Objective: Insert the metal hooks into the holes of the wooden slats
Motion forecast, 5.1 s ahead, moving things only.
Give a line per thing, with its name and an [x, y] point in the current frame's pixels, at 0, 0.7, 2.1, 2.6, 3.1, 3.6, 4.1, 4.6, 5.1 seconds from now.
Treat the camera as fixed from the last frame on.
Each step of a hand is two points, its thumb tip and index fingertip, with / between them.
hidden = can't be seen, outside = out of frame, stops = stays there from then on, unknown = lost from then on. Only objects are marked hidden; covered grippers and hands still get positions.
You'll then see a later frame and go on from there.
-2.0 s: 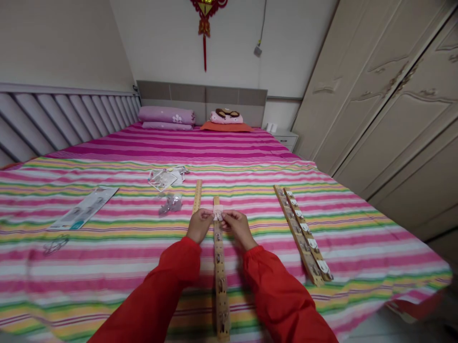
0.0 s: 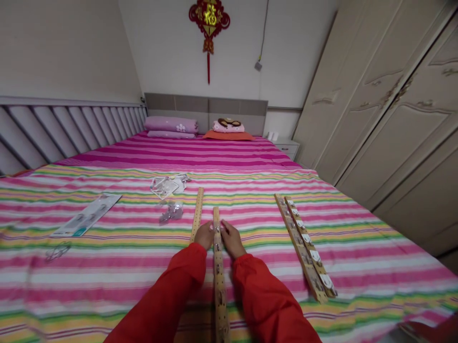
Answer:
metal hook on clear pad: hidden hidden [162, 220] [164, 218] [166, 220] [160, 224] [158, 226] [187, 256] [217, 271]
left hand: [213, 229]/[217, 224] [174, 219]/[176, 215] [158, 219]/[155, 224] [160, 222]/[157, 225] [161, 219]/[157, 223] [158, 223]/[151, 229] [157, 225]/[153, 230] [185, 259]/[179, 258] [211, 272]/[204, 270]
right hand: [221, 228]/[217, 219] [224, 229]/[220, 230] [227, 228]/[223, 230] [226, 228]/[223, 229] [226, 229]/[223, 229] [226, 228]/[223, 230] [225, 230]/[225, 230] [217, 248]/[213, 245] [222, 265]/[221, 257]

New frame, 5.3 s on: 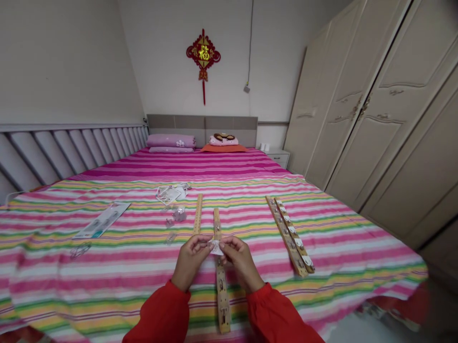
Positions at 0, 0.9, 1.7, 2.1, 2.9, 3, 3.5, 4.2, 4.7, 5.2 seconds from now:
metal hook on clear pad: [216, 248] [218, 233] [217, 214] [217, 210] [217, 211] [216, 213] [217, 214] [217, 217] stops
left hand: [214, 246]/[209, 240] [219, 235]/[216, 229] [217, 215]/[215, 213] [217, 211]/[216, 208] [217, 208]/[214, 209] [216, 210]/[213, 211] [216, 213]/[215, 214] [216, 216]/[214, 215] [216, 219]/[218, 216] [215, 218]/[218, 213]
right hand: [220, 243]/[222, 244] [222, 234]/[223, 236] [221, 216]/[222, 217] [222, 210]/[223, 211] [221, 207]/[222, 210] [219, 210]/[221, 212] [220, 213]/[221, 214] [220, 214]/[221, 215] [220, 217]/[216, 215] [220, 217]/[216, 213]

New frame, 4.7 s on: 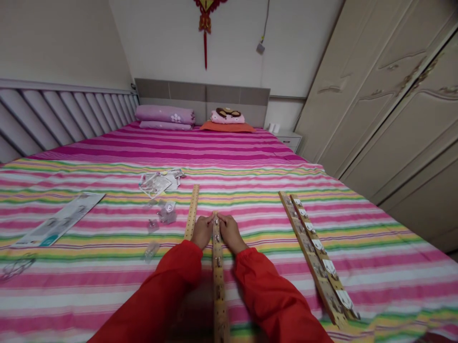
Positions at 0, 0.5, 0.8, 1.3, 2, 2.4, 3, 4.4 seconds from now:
wooden slat with hooks: [218, 269] [218, 269] [218, 269] [218, 269] [220, 271] [267, 242] [291, 246] [293, 250]
perforated wooden slat: [190, 223] [190, 223] [190, 223] [190, 223] [190, 223] [190, 223] [190, 223] [199, 269]
metal hook on clear pad: [217, 238] [217, 238] [217, 238] [217, 238] [215, 237] [259, 204] [283, 215] [281, 214]
metal hook on clear pad: [216, 221] [216, 221] [216, 221] [216, 221] [213, 220] [256, 189] [279, 202] [277, 202]
left hand: [215, 221]/[218, 217] [214, 221]/[218, 213] [202, 227]/[201, 212] [113, 262]/[120, 251] [120, 262]/[126, 252] [124, 259]/[128, 251] [122, 261]/[127, 253] [119, 264]/[127, 255]
right hand: [220, 219]/[215, 216] [220, 220]/[215, 213] [227, 227]/[227, 220] outside outside outside/[300, 330] [316, 315]/[316, 309] [196, 332]/[196, 334]

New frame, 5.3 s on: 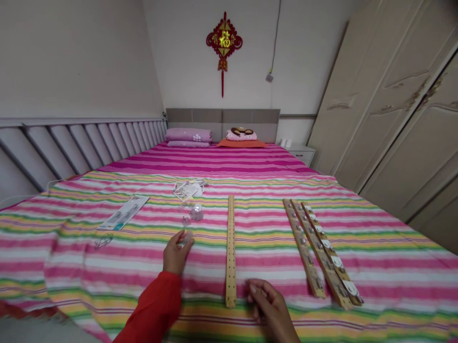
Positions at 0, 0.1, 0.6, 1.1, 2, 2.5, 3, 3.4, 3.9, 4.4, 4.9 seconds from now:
metal hook on clear pad: [185, 238] [190, 239] [221, 273] [232, 283] [232, 279] [232, 279] [232, 281] [233, 281] [235, 277] stops
left hand: [192, 239]/[186, 231] [195, 240]/[191, 232] [218, 267]/[224, 267] [227, 276]/[232, 279] [231, 275]/[227, 276] [231, 275]/[225, 280] [232, 264]/[228, 277] [232, 264]/[225, 279] [230, 258]/[230, 274] [194, 227]/[188, 221] [185, 218]/[187, 215]
right hand: [252, 285]/[247, 284] [249, 282]/[245, 280] [236, 271]/[232, 268] [238, 269]/[238, 275] [235, 266]/[236, 271] [234, 268]/[237, 268] [236, 276]/[236, 292] [235, 280]/[240, 297] [238, 275]/[240, 291] [247, 270]/[246, 282] [247, 266]/[245, 274]

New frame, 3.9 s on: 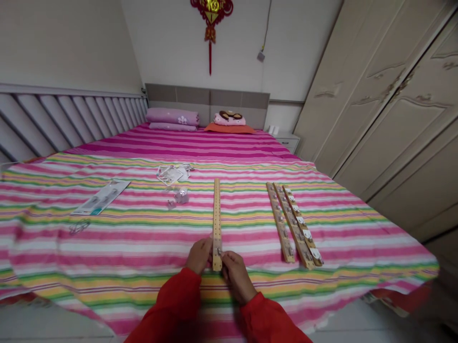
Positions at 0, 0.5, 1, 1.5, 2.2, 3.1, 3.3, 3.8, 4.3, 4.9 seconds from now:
metal hook on clear pad: [171, 204] [171, 207] [172, 201] [180, 210] [220, 242] [220, 231] [218, 226] [217, 228] [217, 229] [216, 232]
left hand: [214, 236]/[213, 250] [179, 210]/[173, 205] [169, 202]/[172, 199] [178, 212]/[177, 211] [212, 235]/[218, 236] [219, 231]/[217, 230] [218, 227]/[213, 227] [215, 228]/[213, 230] [214, 230]/[211, 231] [214, 232]/[216, 225]
right hand: [220, 250]/[222, 263] [229, 245]/[228, 255] [229, 242]/[228, 249] [224, 236]/[224, 242] [228, 234]/[226, 240] [225, 222]/[225, 219] [223, 221]/[225, 221] [221, 224]/[222, 225] [221, 226]/[222, 226] [221, 227]/[216, 223]

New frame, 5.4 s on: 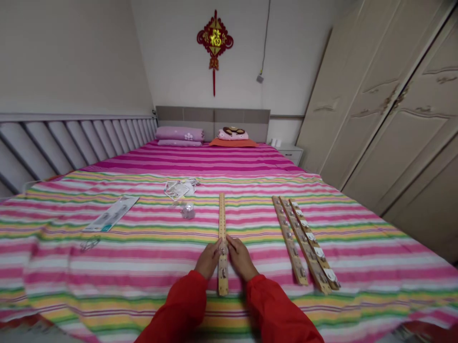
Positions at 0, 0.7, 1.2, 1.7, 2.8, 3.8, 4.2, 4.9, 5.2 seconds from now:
metal hook on clear pad: hidden hidden [182, 211] [189, 225] [224, 247] [225, 227] [224, 230] [224, 233] [224, 234]
left hand: [222, 250]/[224, 241] [197, 223]/[197, 224] [182, 212]/[179, 216] [188, 225]/[186, 225] [221, 243]/[219, 244] [225, 226]/[222, 227] [226, 227]/[220, 227] stops
right hand: [230, 244]/[222, 235] [230, 242]/[227, 239] [230, 240]/[227, 240] [231, 240]/[229, 239] [230, 237]/[229, 238] [232, 228]/[230, 227] [228, 229]/[229, 230] stops

